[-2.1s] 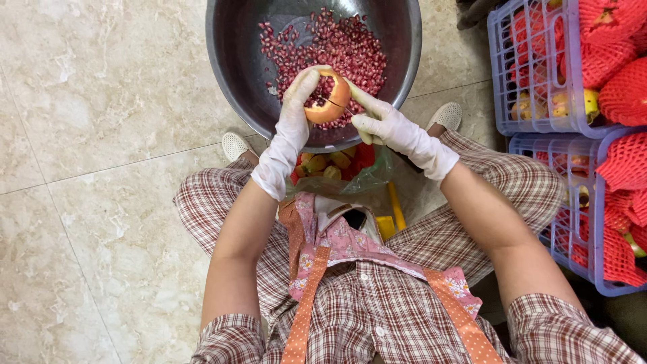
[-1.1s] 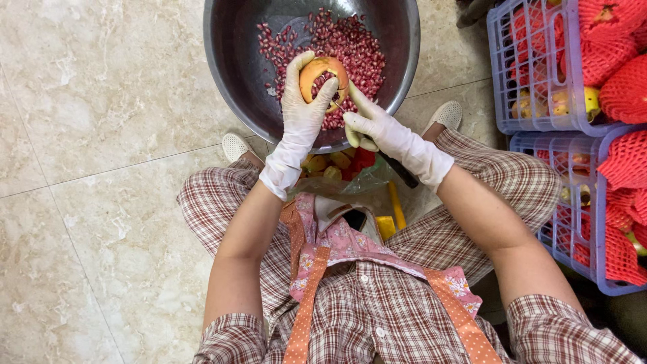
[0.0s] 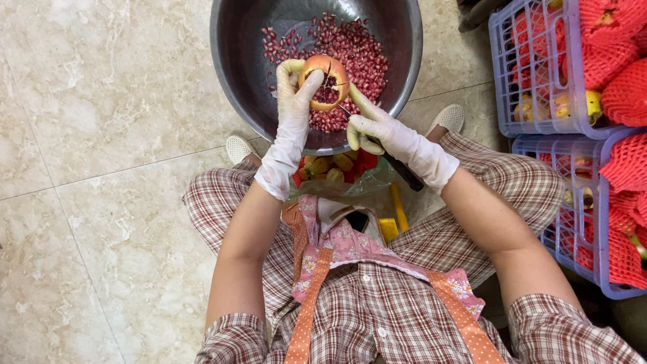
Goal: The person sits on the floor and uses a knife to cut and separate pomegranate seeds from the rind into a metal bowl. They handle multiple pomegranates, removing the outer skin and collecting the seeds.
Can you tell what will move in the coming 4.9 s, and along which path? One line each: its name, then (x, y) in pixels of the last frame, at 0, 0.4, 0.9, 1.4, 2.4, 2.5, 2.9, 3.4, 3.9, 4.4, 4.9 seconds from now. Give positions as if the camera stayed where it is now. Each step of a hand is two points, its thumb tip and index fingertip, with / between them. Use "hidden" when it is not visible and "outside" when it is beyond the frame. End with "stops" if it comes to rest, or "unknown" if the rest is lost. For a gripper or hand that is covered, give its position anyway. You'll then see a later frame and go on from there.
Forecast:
black-handled knife: (388, 157) (386, 159) (368, 123) (389, 155) (368, 122) (368, 120) (368, 152) (371, 139) (379, 133) (379, 122) (410, 71)
scored pomegranate: (323, 82) (325, 86) (327, 99) (323, 77) (329, 92) (326, 94) (334, 83) (322, 82) (338, 91) (330, 78) (338, 35)
left hand: (317, 76)/(306, 66) (332, 86)/(310, 57) (307, 75)/(335, 93) (316, 81)/(301, 67) (306, 72)/(336, 85) (303, 70)/(335, 85) (337, 78)/(322, 67) (297, 65)/(310, 64) (309, 72)/(328, 71) (317, 72)/(316, 62) (333, 104)/(330, 61)
right hand: (353, 119)/(349, 82) (349, 120)/(350, 83) (354, 131)/(346, 77) (354, 119)/(347, 84) (351, 128)/(350, 73) (357, 130)/(348, 80) (342, 72)/(335, 77) (327, 84)/(335, 86) (353, 62)/(341, 86) (355, 71)/(339, 74) (429, 32)/(397, 38)

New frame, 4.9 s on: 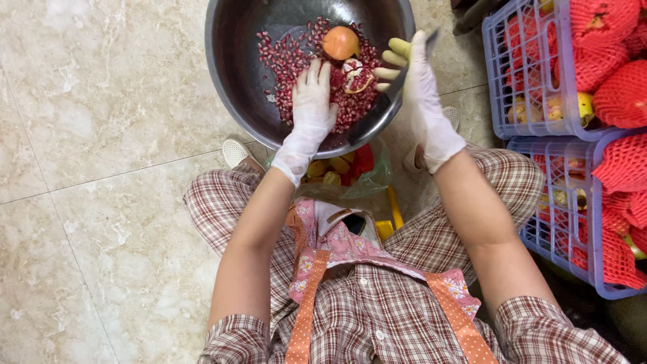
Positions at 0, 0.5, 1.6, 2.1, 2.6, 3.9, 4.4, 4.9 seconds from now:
black-handled knife: (406, 73) (385, 63) hidden (378, 91) (353, 74) (355, 99) (355, 73) (363, 70)
small pomegranate piece: hidden (318, 74) (331, 77) (331, 71) (327, 70) (323, 66) (313, 75) (289, 74)
left hand: (330, 105)/(327, 62) (325, 72)/(315, 65) (316, 67)/(333, 61) (313, 65)/(324, 57) (313, 68)/(323, 62) (303, 54)/(317, 57) (311, 68)/(325, 62) (297, 66)/(301, 62)
right hand: (426, 34)/(394, 40) (393, 126)/(371, 89) (355, 124)/(350, 131) (374, 116)/(366, 121) (373, 108)/(363, 117) (367, 113)/(360, 121) (372, 96)/(364, 105) (378, 93)/(369, 101)

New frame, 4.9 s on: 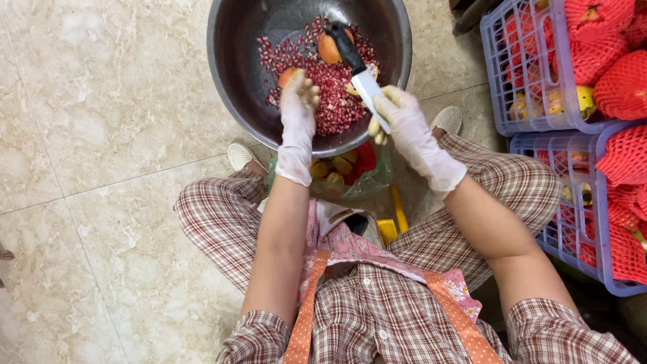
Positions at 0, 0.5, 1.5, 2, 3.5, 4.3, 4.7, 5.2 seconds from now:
black-handled knife: (360, 73) (393, 51) (345, 79) (342, 101) (357, 85) (392, 60) (339, 102) (346, 94)
large pomegranate piece: (362, 81) (366, 71) (322, 77) (330, 77) (319, 58) (324, 69) (324, 77) (321, 70)
left hand: (297, 71)/(301, 67) (367, 79)/(373, 56) (308, 64)/(322, 59) (317, 64)/(332, 63) (327, 67)/(326, 64) (303, 60)/(316, 53) (306, 59)/(321, 48) (302, 64)/(311, 49)
right hand: (376, 95)/(367, 103) (405, 79)/(395, 86) (359, 122)/(354, 129) (350, 125)/(348, 138) (372, 109)/(363, 119) (368, 115)/(359, 121) (349, 128)/(341, 138) (361, 116)/(351, 124)

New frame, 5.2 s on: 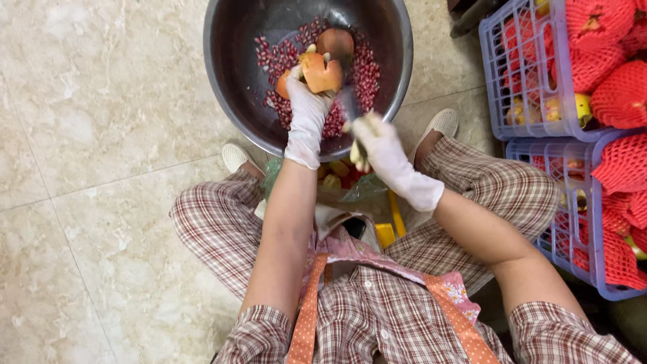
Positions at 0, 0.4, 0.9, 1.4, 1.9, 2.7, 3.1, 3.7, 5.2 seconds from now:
black-handled knife: (347, 96) (346, 91) (351, 87) (355, 73) (385, 52) (446, 31) (427, 103) (418, 101) (420, 93)
large pomegranate piece: (321, 73) (320, 70) (324, 73) (318, 78) (332, 66) (352, 102) (350, 115) (357, 100) (357, 100)
left hand: (301, 66)/(310, 51) (307, 58)/(309, 41) (317, 65)/(312, 45) (297, 68)/(308, 55) (316, 58)/(309, 63) (325, 111)/(326, 99) (335, 114)/(331, 89) (350, 113)/(341, 83) (354, 110)/(342, 85)
right hand: (361, 118)/(351, 127) (359, 121)/(350, 133) (367, 111)/(360, 122) (368, 128)/(358, 132) (397, 86)/(384, 95) (410, 69)/(414, 65) (360, 111)/(370, 103) (357, 101)/(364, 94) (360, 97)/(364, 90)

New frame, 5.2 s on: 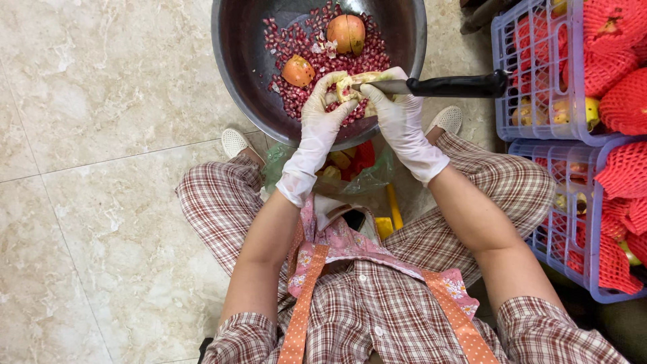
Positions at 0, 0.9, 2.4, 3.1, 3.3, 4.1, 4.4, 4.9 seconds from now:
black-handled knife: (425, 87) (421, 78) (417, 86) (411, 93) (442, 71) (458, 56) (457, 60) (465, 60)
small pomegranate piece: (297, 71) (297, 71) (297, 71) (297, 71) (297, 71) (297, 71) (297, 71) (312, 53)
large pomegranate piece: (359, 91) (357, 94) (355, 87) (352, 91) (354, 94) (350, 167) (325, 154) hidden
left hand: (355, 102)/(345, 75) (352, 107)/(344, 78) (352, 106)/(337, 82) (356, 109)/(336, 91) (350, 110)/(333, 86) (333, 172)/(324, 163) (336, 166)/(330, 151) (309, 66)/(309, 41)
right hand: (363, 89)/(367, 81) (360, 88)/(366, 84) (358, 91)/(359, 84) (358, 86)/(364, 84) (381, 70)/(386, 69) (395, 70)/(399, 68) (393, 75)/(398, 74) (396, 80)/(403, 75)

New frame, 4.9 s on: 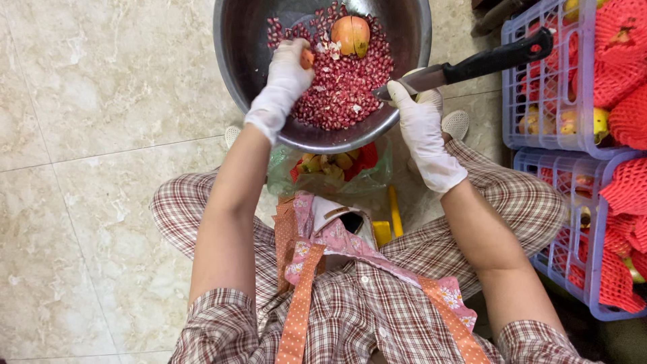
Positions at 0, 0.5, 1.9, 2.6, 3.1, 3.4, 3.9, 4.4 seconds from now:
black-handled knife: (460, 71) (451, 75) (404, 85) (453, 76) (466, 82) (469, 78) (385, 44) (369, 48)
small pomegranate piece: (305, 58) (321, 85) (338, 95) (332, 170) hidden hidden hidden hidden
left hand: (309, 70)/(309, 45) (305, 67)/(335, 56) (332, 81)/(339, 67) (324, 154)/(336, 160) (338, 47)/(330, 29) (328, 58)/(327, 59) (350, 86)/(349, 79) (350, 92)/(355, 86)
right hand: (391, 88)/(398, 83) (383, 88)/(387, 85) (352, 91)/(355, 91) (392, 78)/(395, 76) (398, 84)/(398, 82) (400, 85)/(403, 76) (360, 90)/(365, 84) (364, 95)/(367, 88)

